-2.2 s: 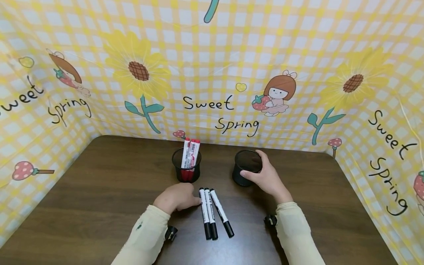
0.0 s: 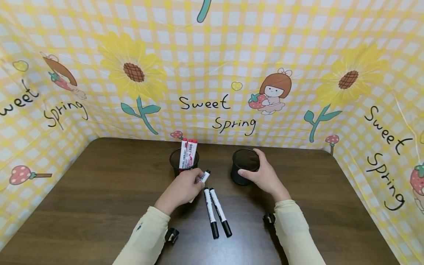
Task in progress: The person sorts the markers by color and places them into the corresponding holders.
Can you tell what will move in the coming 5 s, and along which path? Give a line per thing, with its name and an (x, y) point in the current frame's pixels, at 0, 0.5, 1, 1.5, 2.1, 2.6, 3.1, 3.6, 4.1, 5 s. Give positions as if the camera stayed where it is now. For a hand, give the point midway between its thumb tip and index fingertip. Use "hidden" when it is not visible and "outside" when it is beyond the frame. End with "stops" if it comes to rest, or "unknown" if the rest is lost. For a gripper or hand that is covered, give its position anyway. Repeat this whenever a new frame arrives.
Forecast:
white marker with black cap: (201, 185) (203, 179) (205, 175) (223, 158) (235, 148) (240, 145) (240, 155) (246, 160) (249, 162) (251, 162)
left hand: (197, 181) (200, 170) (202, 164) (220, 148) (231, 138) (236, 136) (237, 146) (242, 156) (244, 159) (245, 160)

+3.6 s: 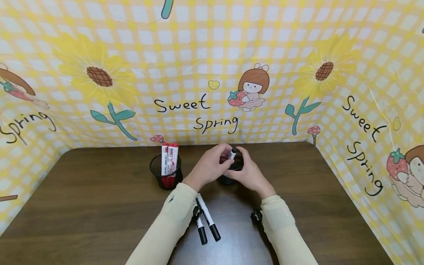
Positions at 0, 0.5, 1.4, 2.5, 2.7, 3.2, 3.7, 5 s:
white marker with black cap: (199, 221) (199, 221) (199, 221) (199, 221) (199, 221) (204, 216) (198, 210) (195, 201)
left hand: (226, 156) (228, 159) (229, 160) (194, 196) (186, 209) (198, 214) (190, 216) (183, 208)

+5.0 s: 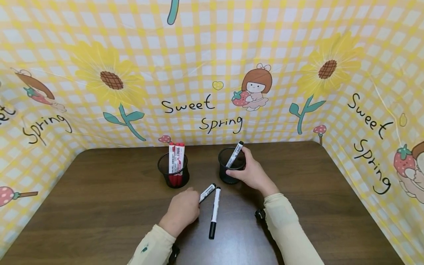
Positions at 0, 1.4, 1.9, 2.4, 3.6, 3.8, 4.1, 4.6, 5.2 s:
white marker with black cap: (201, 198) (206, 169) (213, 156) (222, 152) (231, 157) (232, 158) (233, 160) (233, 160) (236, 163)
left hand: (189, 205) (201, 169) (208, 158) (216, 151) (226, 156) (227, 159) (228, 160) (227, 162) (229, 165)

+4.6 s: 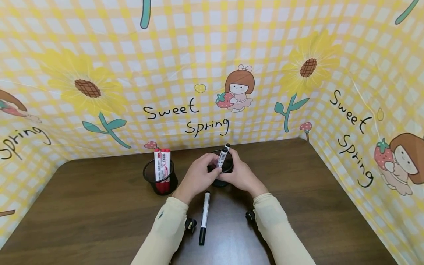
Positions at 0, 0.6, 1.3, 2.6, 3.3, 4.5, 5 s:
white marker with black cap: (205, 217) (205, 217) (205, 217) (205, 217) (205, 211) (204, 203) (202, 197)
left hand: (214, 165) (216, 168) (216, 167) (201, 209) (201, 207) (200, 201) (198, 195)

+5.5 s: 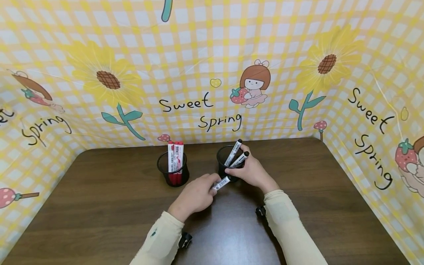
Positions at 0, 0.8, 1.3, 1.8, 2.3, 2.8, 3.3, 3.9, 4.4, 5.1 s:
white marker with black cap: (215, 188) (216, 185) (217, 182) (218, 179) (217, 171) (222, 157) (227, 153) (228, 156) (228, 159) (232, 162)
left hand: (211, 186) (212, 182) (213, 180) (214, 177) (214, 168) (218, 152) (224, 148) (224, 151) (223, 156) (227, 161)

